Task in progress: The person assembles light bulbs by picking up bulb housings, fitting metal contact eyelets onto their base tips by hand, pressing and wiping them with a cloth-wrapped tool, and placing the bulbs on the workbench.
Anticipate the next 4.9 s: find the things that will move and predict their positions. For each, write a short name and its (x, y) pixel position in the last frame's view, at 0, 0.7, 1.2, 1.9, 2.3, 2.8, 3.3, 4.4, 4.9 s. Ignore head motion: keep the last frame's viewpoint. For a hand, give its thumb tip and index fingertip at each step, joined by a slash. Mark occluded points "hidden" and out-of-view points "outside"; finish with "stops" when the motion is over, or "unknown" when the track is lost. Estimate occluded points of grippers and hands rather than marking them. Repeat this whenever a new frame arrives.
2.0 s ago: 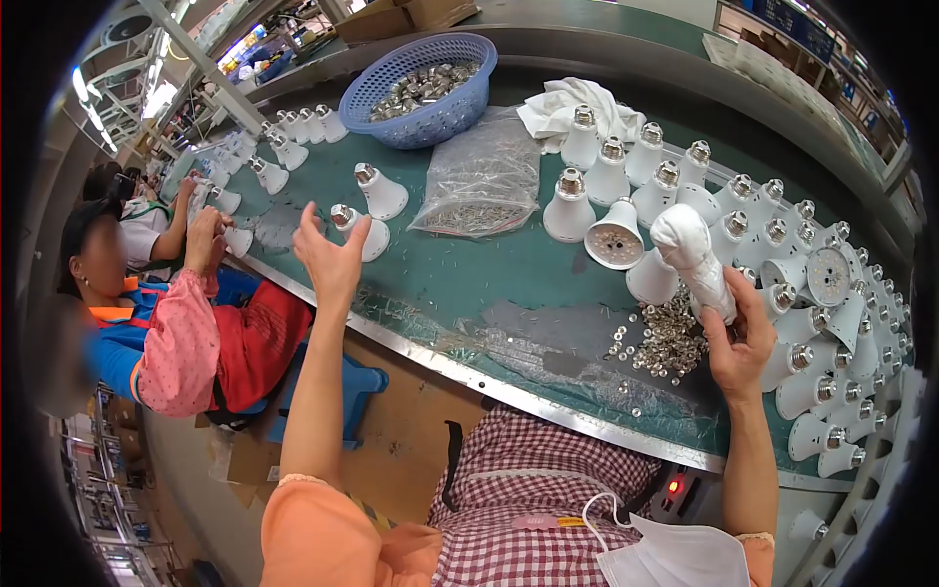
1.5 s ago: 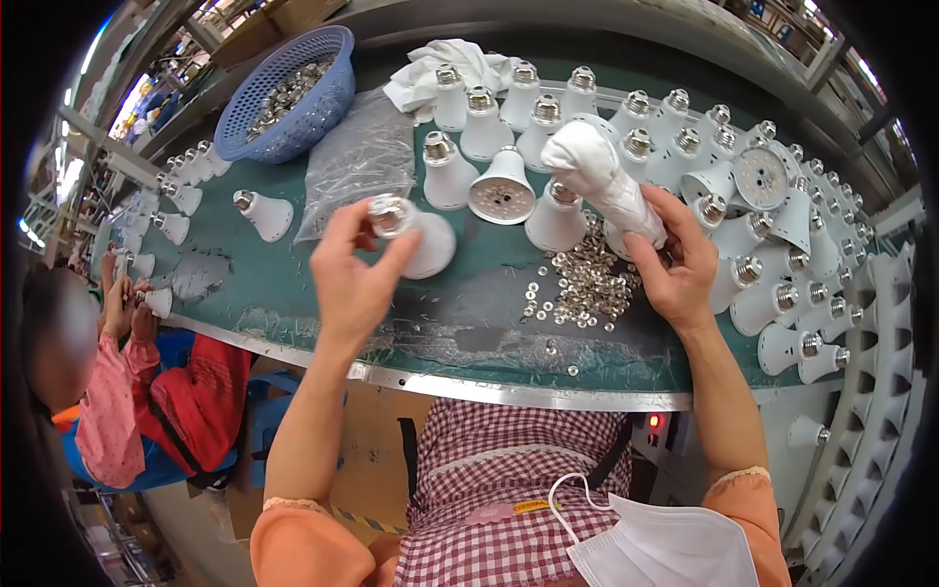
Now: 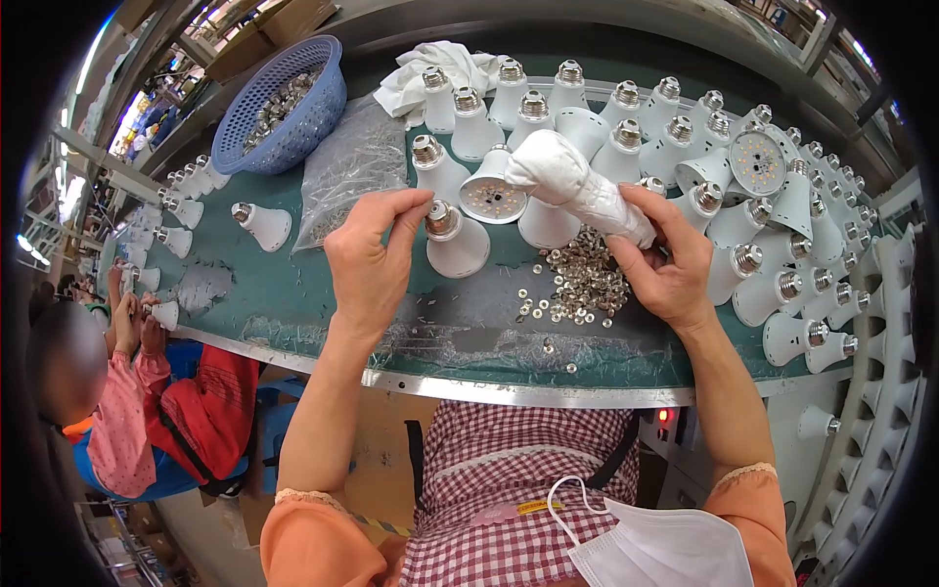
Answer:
white cloth-wrapped tool: (577, 186) (575, 185) (530, 193) (538, 137) (646, 127) (622, 153) (615, 160) (585, 169) (581, 172)
white bulb housing: (456, 242) (456, 242) (459, 242) (459, 244) (552, 114) (540, 155) stops
white bulb housing: (264, 226) (264, 226) (264, 226) (264, 226) (264, 226) (264, 226) (269, 227) (444, 249) (444, 249)
left hand: (420, 207)/(420, 190) (435, 197)/(438, 191) (446, 207)/(451, 209) (452, 241)/(448, 206) (538, 59)/(528, 79) (273, 222)/(241, 198) (258, 216)/(249, 212) (481, 267)/(478, 250) (415, 216)/(415, 201)
right hand: (611, 240)/(624, 190) (610, 238)/(622, 190) (578, 248)/(574, 189) (591, 204)/(584, 135) (661, 189)/(682, 141) (639, 213)/(658, 166) (633, 214)/(652, 166) (614, 224)/(631, 176) (613, 227)/(627, 177)

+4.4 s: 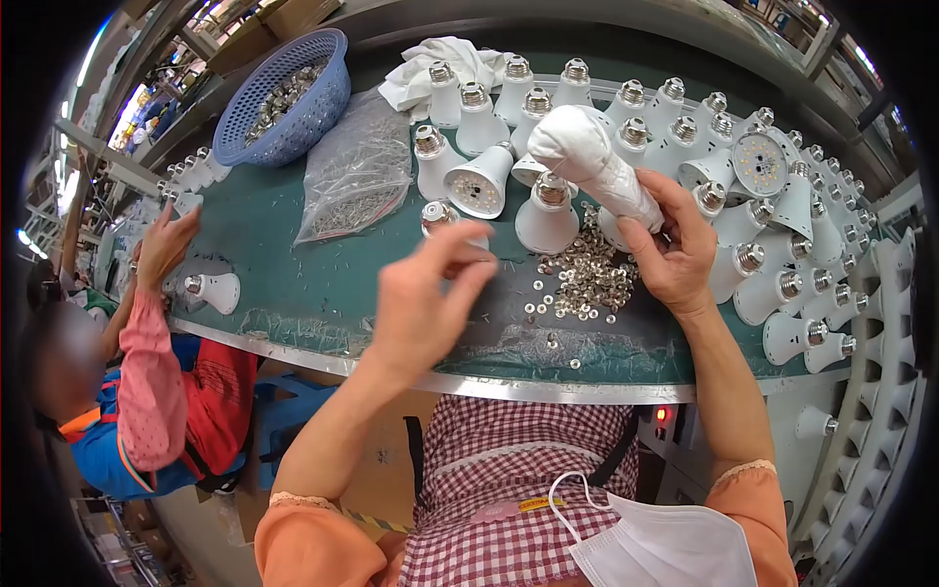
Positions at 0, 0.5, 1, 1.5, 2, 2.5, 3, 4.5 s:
white cloth-wrapped tool: (593, 166) (588, 168) (585, 172) (568, 176) (452, 204) (470, 262) (477, 256) (570, 157)
white bulb housing: (453, 233) (453, 233) (453, 233) (455, 244) (448, 252) (444, 224) (458, 210) (470, 183)
white bulb housing: (216, 291) (216, 291) (216, 291) (216, 291) (216, 291) (220, 290) (265, 253) (447, 243)
left hand: (489, 261)/(486, 243) (422, 208)/(422, 194) (432, 204)/(439, 197) (448, 205)/(453, 209) (415, 220)/(442, 213) (199, 270)/(169, 267) (256, 248)/(240, 227) (518, 296)/(522, 278)
right hand: (621, 221)/(638, 174) (619, 223)/(635, 174) (616, 224)/(631, 176) (605, 229)/(621, 177) (527, 229)/(502, 164) (537, 300)/(507, 247) (525, 290)/(509, 246) (596, 224)/(609, 168)

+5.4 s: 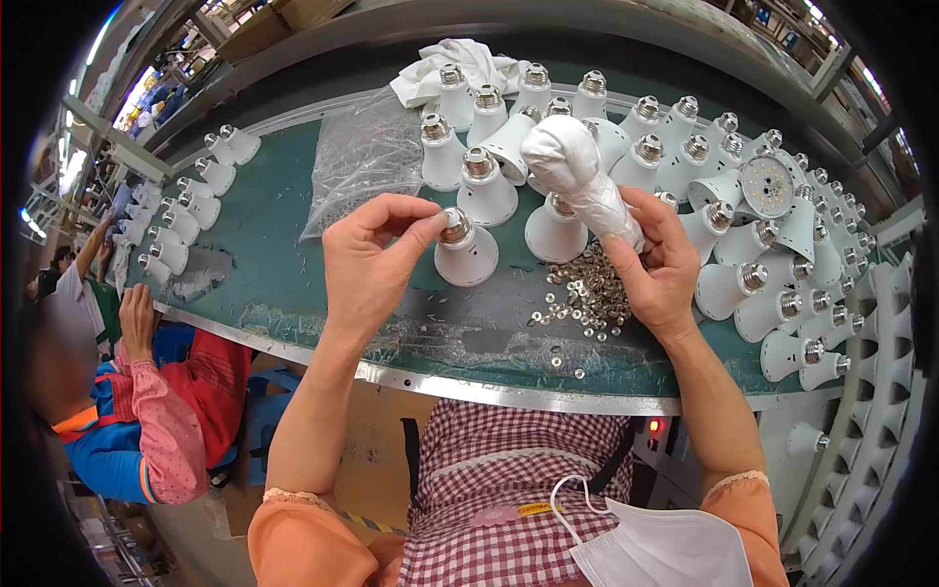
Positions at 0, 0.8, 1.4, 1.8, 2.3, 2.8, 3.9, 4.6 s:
white cloth-wrapped tool: (581, 179) (571, 187) (569, 191) (567, 193) (556, 200) (529, 235) (681, 289) (681, 320)
white bulb housing: (465, 249) (465, 249) (465, 249) (465, 249) (501, 289) (489, 286) (478, 292) (456, 275)
left hand: (438, 222)/(435, 208) (432, 219)/(436, 208) (433, 232)/(443, 214) (441, 207)/(447, 205) (502, 248)/(503, 257) (493, 305)/(480, 251) (356, 314)/(347, 308) (355, 315)/(351, 309)
right hand: (604, 241)/(620, 188) (597, 248)/(614, 194) (596, 249)/(612, 197) (596, 250)/(612, 198) (586, 252)/(597, 203) (592, 292)/(575, 229) (694, 353)/(700, 320) (469, 331)/(446, 283)

